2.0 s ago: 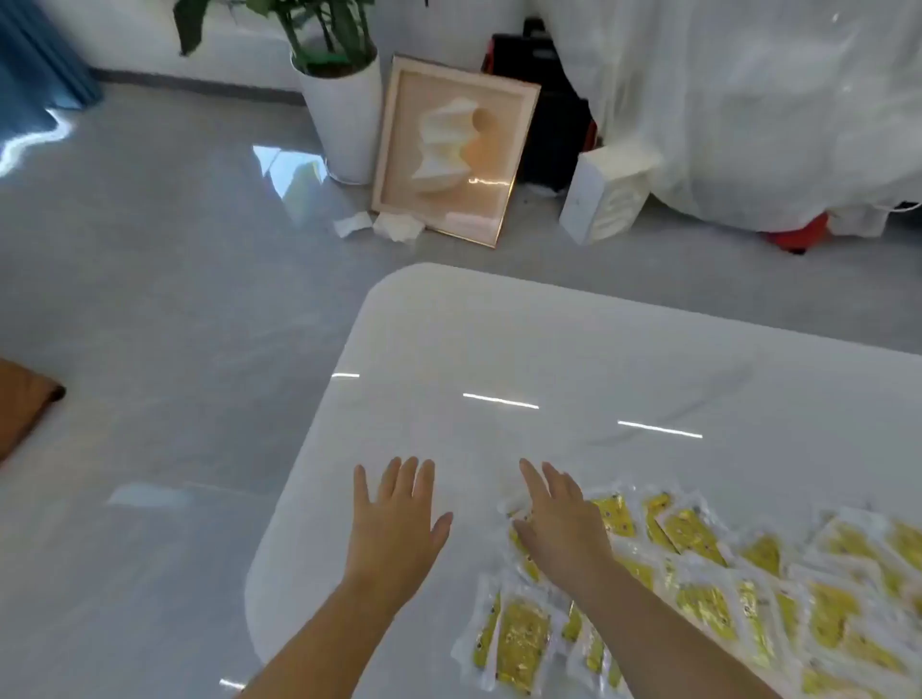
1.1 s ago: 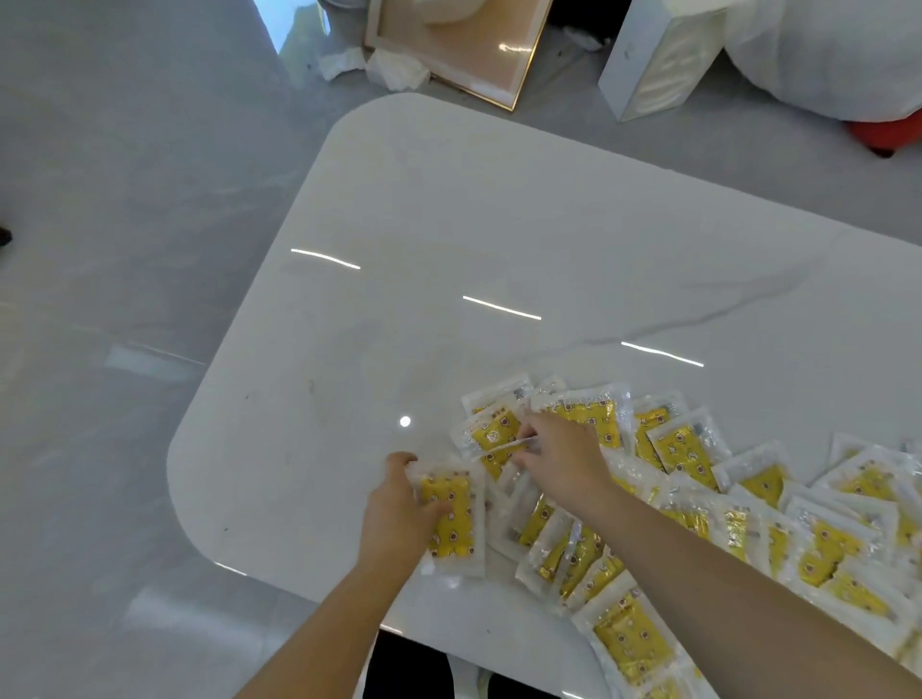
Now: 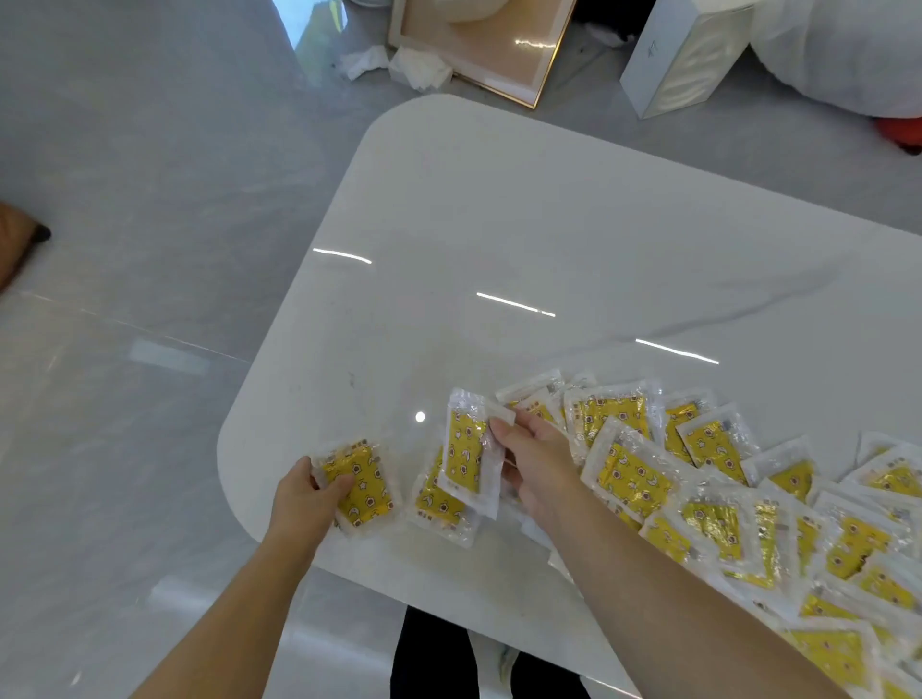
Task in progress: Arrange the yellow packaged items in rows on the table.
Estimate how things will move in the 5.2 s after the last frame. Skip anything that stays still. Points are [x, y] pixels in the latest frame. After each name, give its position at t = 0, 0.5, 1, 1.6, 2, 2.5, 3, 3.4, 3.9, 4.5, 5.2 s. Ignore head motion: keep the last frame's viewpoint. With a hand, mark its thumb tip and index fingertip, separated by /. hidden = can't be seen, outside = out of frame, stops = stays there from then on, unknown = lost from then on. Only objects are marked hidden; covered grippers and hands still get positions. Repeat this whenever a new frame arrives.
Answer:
bunch of yellow packets: [357, 484] [359, 476] [409, 337] [472, 192] [472, 192] [472, 192] [472, 192] [472, 192] hidden hidden hidden
bunch of yellow packets: [468, 451] [460, 461] [515, 307] [558, 196] [558, 196] [558, 196] [558, 196] [558, 196] hidden hidden hidden
bunch of yellow packets: hidden hidden hidden [531, 426] [531, 426] [535, 443] [522, 396] [491, 220] [516, 173] [528, 169] [528, 169]
bunch of yellow packets: [634, 476] [634, 476] [634, 476] [634, 476] [634, 476] [638, 474] [631, 401] [582, 232] [566, 190] [572, 195] [572, 195]
bunch of yellow packets: hidden hidden hidden hidden hidden hidden hidden [549, 428] [549, 428] [549, 428] [551, 409]
left hand: [349, 477]/[344, 470] [346, 454]/[336, 442] [390, 313]/[379, 302] [486, 374]/[478, 365] [541, 437]/[494, 414] [536, 456]/[526, 453] [493, 372]/[501, 383] [460, 207]/[464, 214] [479, 163]/[476, 162] [556, 380]/[519, 368] [553, 398]/[546, 399]
right hand: [486, 425]/[487, 410] [432, 473]/[499, 484] [484, 296]/[507, 319] [569, 363]/[575, 340] [605, 427]/[610, 377] [614, 449]/[623, 425] [634, 366]/[623, 362] [601, 218]/[597, 218] [592, 187]/[626, 176] [627, 379]/[627, 367] [634, 412]/[637, 400]

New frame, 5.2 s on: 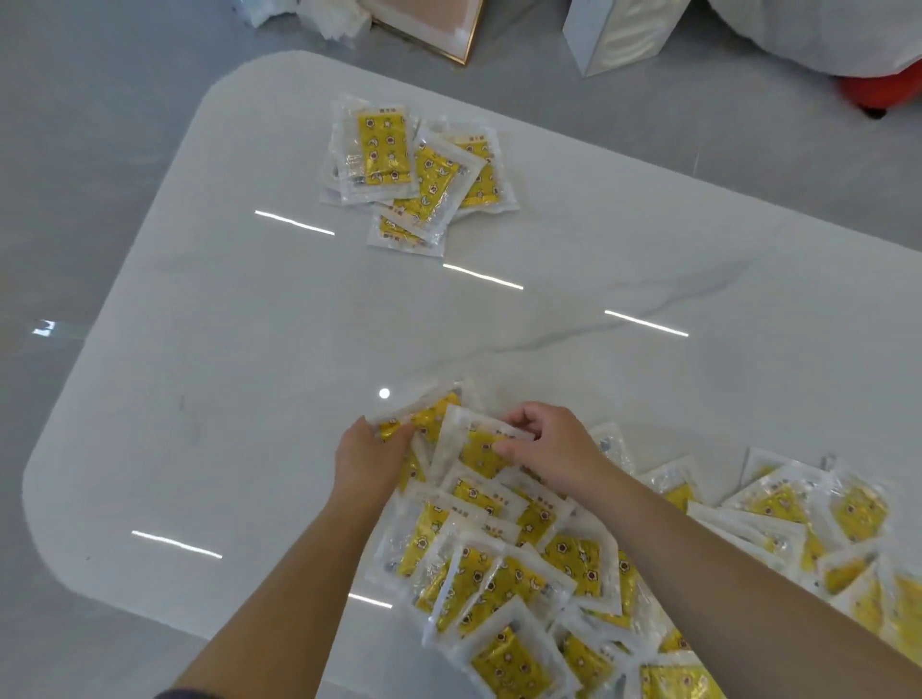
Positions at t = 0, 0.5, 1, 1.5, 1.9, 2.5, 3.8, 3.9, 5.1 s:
bunch of yellow packets: [418, 429] [335, 443] [347, 535] [351, 551] [372, 398] [444, 173] [451, 188] stops
bunch of yellow packets: [483, 448] [489, 516] [528, 627] [511, 665] [538, 422] [570, 212] [575, 222] stops
bunch of yellow packets: [422, 536] [422, 536] [422, 536] [422, 536] [422, 536] hidden [416, 528] [419, 527] [410, 466]
bunch of yellow packets: hidden [577, 469] [577, 469] [577, 469] [577, 469] [577, 469] [565, 466] [564, 463] [554, 447]
left hand: [409, 421]/[404, 422] [297, 433]/[292, 425] [318, 519]/[320, 509] [322, 544]/[321, 531] [330, 380]/[325, 366] [434, 136]/[394, 107] [446, 528]/[362, 506] [450, 526]/[376, 513] [409, 451]/[399, 440]
right hand: [491, 440]/[496, 427] [472, 502]/[482, 472] [512, 621]/[533, 615] [511, 650]/[529, 662] [545, 402]/[562, 399] [578, 187]/[591, 188] [581, 473]/[609, 471] [574, 473]/[592, 461] [567, 440]/[573, 434]

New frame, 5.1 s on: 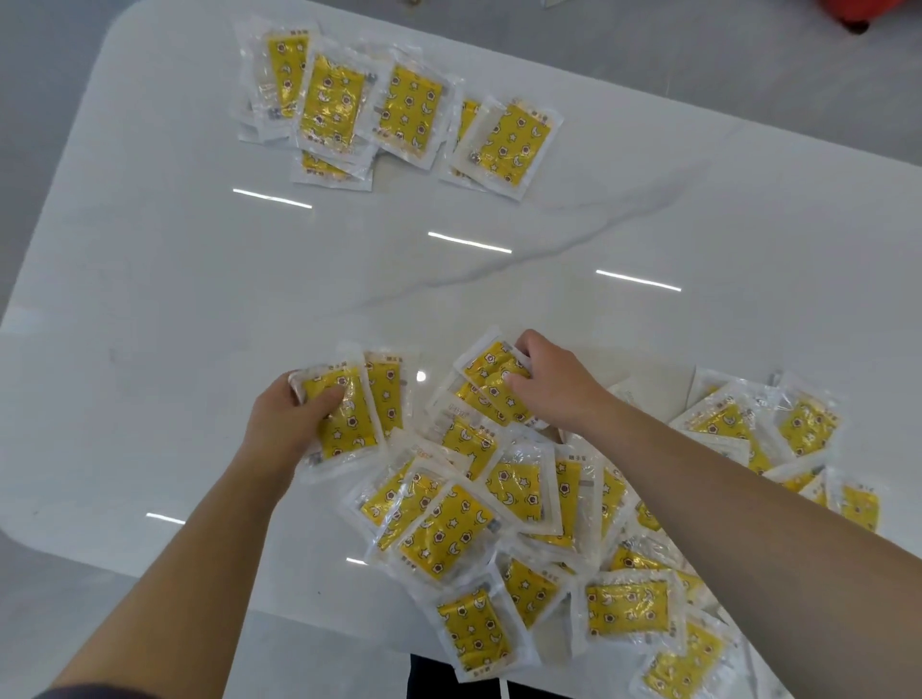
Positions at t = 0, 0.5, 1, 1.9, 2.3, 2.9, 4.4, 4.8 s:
bunch of yellow packets: [350, 406] [380, 290] [447, 132] stops
bunch of yellow packets: [493, 378] [556, 259] [591, 156] stops
bunch of yellow packets: [399, 502] [399, 502] [399, 502] [399, 502] [411, 504] [298, 468] [395, 322] [469, 296]
bunch of yellow packets: hidden hidden hidden [470, 441] [470, 441] [399, 474] [550, 298] [600, 342]
left hand: [342, 389]/[335, 380] [365, 262]/[366, 254] [428, 73]/[407, 48] [456, 504]/[387, 454] [415, 480]/[385, 491] [251, 464]/[258, 470] [394, 314]/[378, 297] [477, 288]/[464, 267]
right hand: [505, 370]/[511, 363] [568, 247]/[569, 235] [630, 155]/[635, 158] [564, 475]/[541, 439] [488, 510]/[476, 473] [423, 510]/[401, 461] [550, 282]/[559, 274] [608, 331]/[600, 325]

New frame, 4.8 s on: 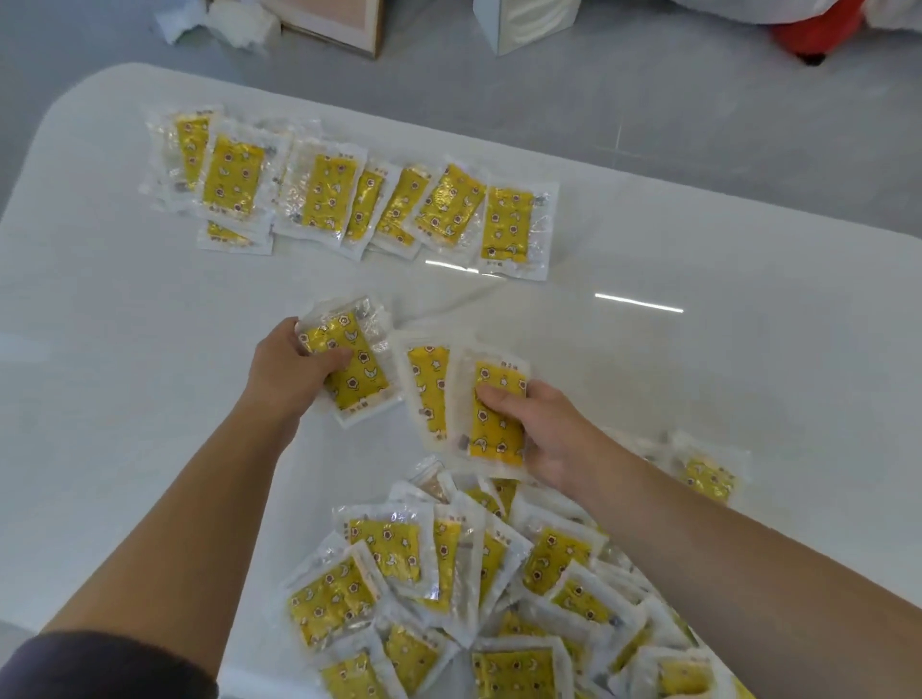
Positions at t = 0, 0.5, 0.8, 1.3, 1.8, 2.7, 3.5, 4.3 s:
bunch of yellow packets: [349, 359] [351, 425] [383, 396] [478, 227] [472, 219] stops
bunch of yellow packets: [475, 404] [496, 514] [546, 419] [588, 251] [613, 248] [622, 249] stops
bunch of yellow packets: [331, 602] [331, 602] [331, 602] hidden hidden hidden [347, 588] [297, 539]
bunch of yellow packets: hidden hidden hidden hidden hidden hidden [398, 532] [384, 500]
left hand: [350, 353]/[335, 334] [354, 418]/[339, 395] [386, 390]/[372, 365] [487, 214]/[458, 180] [447, 200]/[417, 142] [480, 416]/[472, 420] [349, 602]/[304, 548] [299, 547]/[281, 543]
right hand: [473, 396]/[475, 387] [478, 513]/[485, 494] [538, 419]/[536, 406] [585, 245]/[596, 238] [649, 249]/[675, 221] [542, 449]/[545, 406] [395, 524]/[407, 518] [377, 487]/[386, 471]

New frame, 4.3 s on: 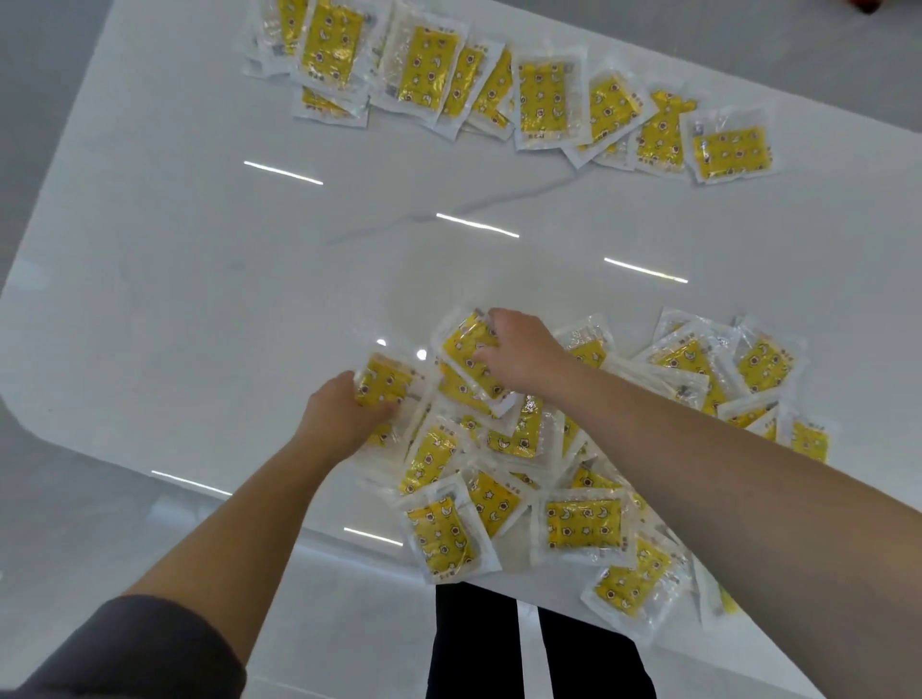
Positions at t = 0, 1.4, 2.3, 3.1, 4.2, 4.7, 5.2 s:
bunch of yellow packets: [388, 396] [562, 99] [551, 106] stops
bunch of yellow packets: [475, 360] [704, 107] [707, 123] stops
bunch of yellow packets: [442, 533] [442, 533] [442, 533] [442, 533] [449, 514] [445, 503] [467, 314]
bunch of yellow packets: hidden [523, 412] [523, 412] [513, 411] [540, 436] [570, 440] [592, 327]
left hand: [393, 400]/[373, 399] [525, 76]/[511, 62] [473, 409]/[443, 377] [420, 461]/[380, 425] [415, 529]/[414, 526] [399, 513]/[401, 528] [433, 312]/[424, 323]
right hand: [473, 344]/[479, 333] [733, 105]/[733, 111] [585, 379]/[566, 356] [529, 408]/[604, 385] [543, 414]/[584, 402] [583, 419]/[601, 410] [608, 293]/[613, 309]

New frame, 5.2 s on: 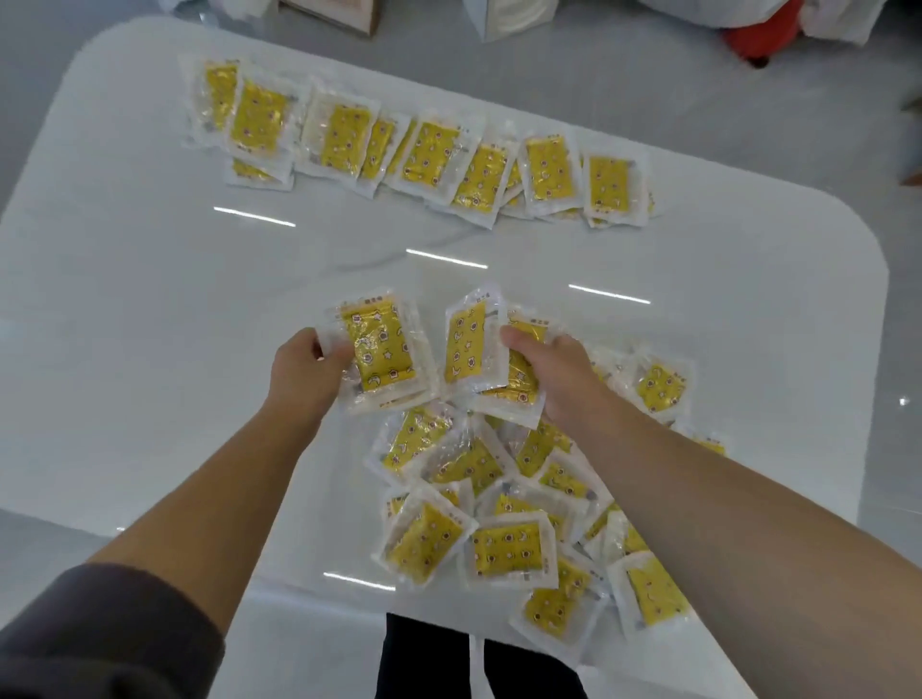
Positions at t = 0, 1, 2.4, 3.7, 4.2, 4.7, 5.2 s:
bunch of yellow packets: [379, 346] [370, 132] stops
bunch of yellow packets: [487, 353] [504, 159] [498, 161] [498, 161] [498, 161] hidden hidden
bunch of yellow packets: [415, 437] [415, 437] [418, 416] [315, 433] [399, 293] [486, 158] [462, 151]
bunch of yellow packets: [468, 464] [468, 464] [455, 454] [424, 505] [500, 268] [554, 163] [617, 184]
left hand: [347, 345]/[340, 356] [348, 136]/[323, 107] [397, 409]/[385, 416] [285, 427]/[268, 435] [367, 282]/[352, 288] [460, 144]/[450, 140] [435, 154]/[405, 139]
right hand: [490, 323]/[511, 336] [561, 166]/[585, 156] [473, 444]/[470, 417] [420, 494]/[433, 482] [515, 273]/[507, 272] [567, 137]/[587, 162] [658, 180]/[669, 163]

